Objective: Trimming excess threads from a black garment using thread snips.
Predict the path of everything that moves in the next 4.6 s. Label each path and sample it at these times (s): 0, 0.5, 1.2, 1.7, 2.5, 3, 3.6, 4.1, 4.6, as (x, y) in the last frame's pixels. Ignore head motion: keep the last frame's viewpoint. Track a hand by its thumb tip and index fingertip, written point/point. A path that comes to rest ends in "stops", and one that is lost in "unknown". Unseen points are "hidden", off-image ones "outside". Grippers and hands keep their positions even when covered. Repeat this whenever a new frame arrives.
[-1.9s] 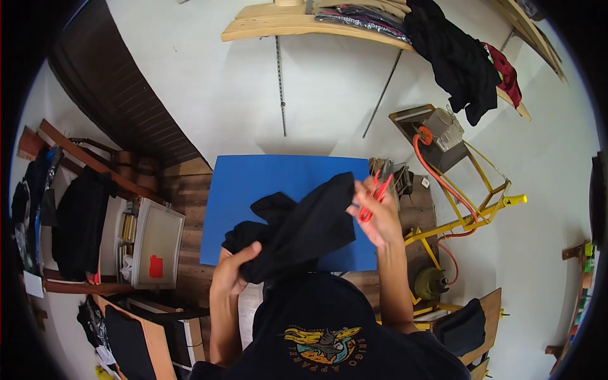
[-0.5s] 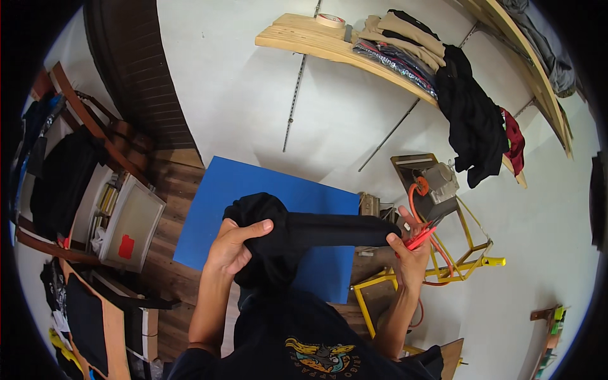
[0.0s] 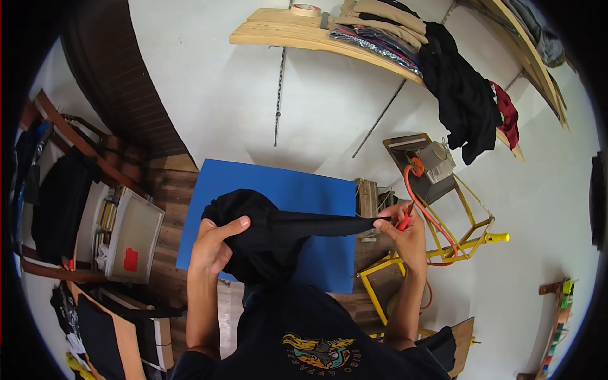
black garment: (266, 233) (270, 254) (265, 261) (270, 261) (315, 271) (327, 262) (329, 274) (326, 275) (300, 272)
red thread snips: (406, 219) (345, 202) (313, 257) (310, 245) (422, 246) (427, 227) (397, 221) (380, 213) (342, 260)
left hand: (248, 221)/(249, 209) (210, 250)/(186, 250) (251, 237)/(252, 238) (255, 241)/(254, 243) (279, 265)/(245, 253) (283, 281)/(296, 265) (284, 286)/(294, 266) (308, 308)/(322, 301) (270, 301)/(294, 264)
right hand: (377, 223)/(397, 221) (322, 231)/(329, 211) (298, 258)/(302, 240) (292, 253)/(299, 235) (389, 254)/(397, 244) (399, 235)/(404, 210) (378, 228)/(375, 210) (368, 228)/(362, 210) (325, 265)/(332, 248)

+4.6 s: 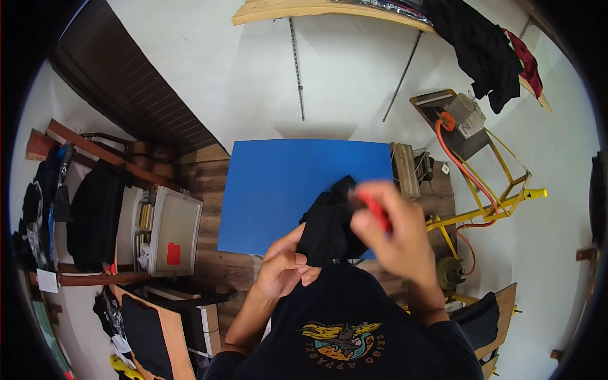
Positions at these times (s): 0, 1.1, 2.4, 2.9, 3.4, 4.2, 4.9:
black garment: (331, 226) (337, 222) (323, 221) (333, 223) (345, 209) (351, 217) (341, 224)
red thread snips: (371, 207) (339, 253) (347, 227) (367, 176) (377, 167) (339, 244) (340, 236)
left hand: (300, 259)/(325, 219) (302, 274)/(326, 230) (273, 279)/(317, 254) (295, 253)/(316, 241) (327, 211)/(336, 218) (312, 217)/(331, 213) (314, 253)/(330, 228)
right hand: (354, 213)/(360, 195) (326, 265)/(339, 248) (335, 231)/(344, 224) (344, 196)/(358, 188) (353, 179)/(367, 175) (328, 253)/(343, 242) (330, 240)/(343, 233)

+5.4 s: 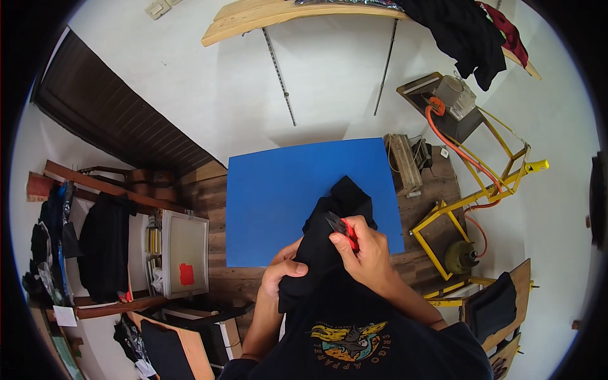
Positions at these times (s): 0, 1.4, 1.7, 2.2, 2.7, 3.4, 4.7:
black garment: (325, 237) (320, 240) (331, 221) (298, 215) (311, 254) (321, 247) (315, 243)
red thread snips: (345, 231) (359, 211) (415, 187) (286, 308) (347, 216) (366, 218) (348, 243)
left hand: (301, 270)/(325, 232) (310, 249)/(319, 214) (286, 215)/(283, 208) (269, 165)/(270, 165) (310, 202)/(320, 195) (359, 220)/(366, 191) (332, 209)/(341, 163)
right hand: (333, 234)/(343, 228) (333, 221)/(342, 209) (373, 203)/(383, 198) (286, 316)/(276, 282) (341, 232)/(348, 200) (358, 225)/(363, 204) (340, 244)/(345, 229)

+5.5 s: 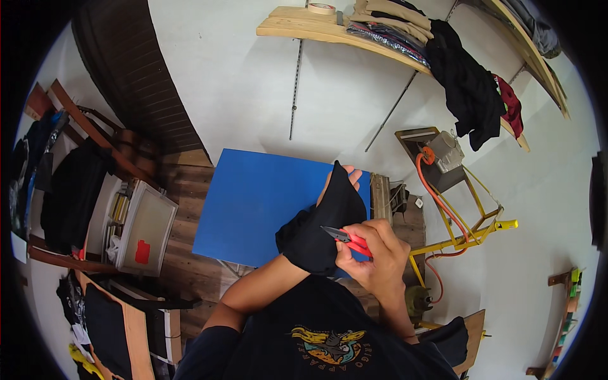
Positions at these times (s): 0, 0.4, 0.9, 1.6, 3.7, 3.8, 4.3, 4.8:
black garment: (321, 226) (331, 213) (335, 201) (295, 189) (256, 101) (304, 151) (362, 202) (380, 221)
red thread snips: (348, 240) (351, 231) (339, 238) (324, 234) (431, 153) (431, 150) (413, 166) (395, 181)
left hand: (348, 187)/(352, 165) (344, 154)/(351, 154) (342, 150)/(344, 145) (272, 113)/(281, 120) outside (215, 63)/(241, 50) (312, 247)/(311, 257) (266, 187)/(285, 178)
right hand: (341, 242)/(352, 229) (346, 233)/(355, 221) (335, 237)/(344, 229) (312, 240)/(319, 224) (422, 137)/(415, 139) (428, 137)/(418, 134) (425, 159)/(416, 155) (436, 186)/(430, 181)

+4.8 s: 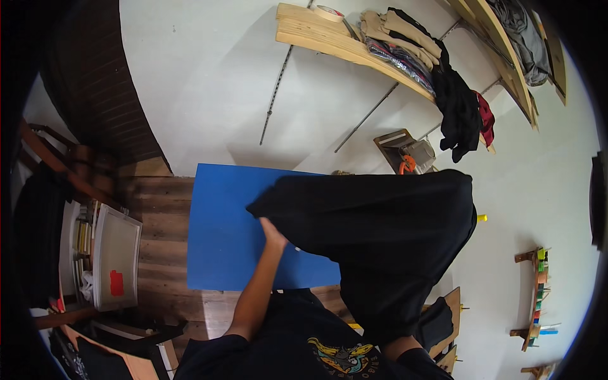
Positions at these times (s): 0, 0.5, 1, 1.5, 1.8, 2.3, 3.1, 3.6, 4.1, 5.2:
black garment: (380, 233) (270, 234) (294, 229) (318, 243) (318, 243) (314, 234) (317, 232) (303, 237) (306, 241) (335, 250)
red thread snips: (393, 197) (377, 208) (335, 230) (382, 237) (379, 230) (364, 218) (314, 218) (302, 223) (348, 256) (371, 233)
left hand: (260, 207)/(277, 195) (197, 219)/(205, 202) (288, 234)/(284, 223) (274, 229)/(266, 238) (272, 230)/(267, 215) (281, 174)/(267, 160) (308, 176)/(286, 156) (256, 192)/(231, 184) (207, 198)/(182, 187) (327, 219)/(311, 191)
right hand: (425, 198)/(418, 192) (359, 208)/(358, 206) (316, 231)/(313, 227) (367, 236)/(361, 233) (364, 233)/(358, 232) (351, 212)/(343, 210) (300, 214)/(307, 204) (291, 229)/(289, 228) (334, 254)/(335, 252) (347, 232)/(350, 221)

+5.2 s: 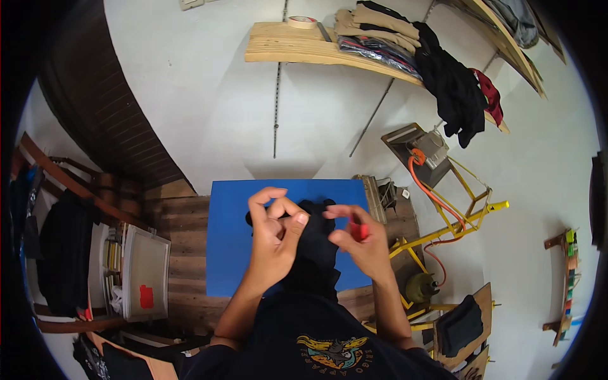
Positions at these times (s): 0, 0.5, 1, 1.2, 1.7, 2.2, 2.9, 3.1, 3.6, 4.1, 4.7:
black garment: (312, 245) (328, 248) (332, 246) (328, 243) (331, 240) (329, 237) (317, 228) (321, 229) (321, 231) (322, 233) (319, 245)
red thread snips: (358, 228) (403, 226) (432, 216) (421, 219) (434, 217) (426, 188) (326, 262) (321, 267) (322, 264) (334, 260) (336, 258)
left hand: (302, 215)/(282, 190) (302, 246)/(290, 246) (304, 238)/(292, 232) (304, 223)/(294, 212) (300, 216)/(299, 209) (323, 267)/(323, 263) (288, 262)/(306, 253) (294, 264)/(309, 262) (291, 273)/(308, 270) (293, 285)/(299, 289) (279, 275)/(293, 275)
right hand: (331, 228)/(336, 218) (380, 217)/(377, 215) (411, 212)/(413, 212) (393, 219)/(399, 221) (399, 216)/(417, 212) (392, 189)/(405, 180) (319, 270)/(332, 248) (313, 278)/(327, 255) (313, 269)/(326, 254) (324, 261)/(340, 252) (327, 259)/(342, 249)

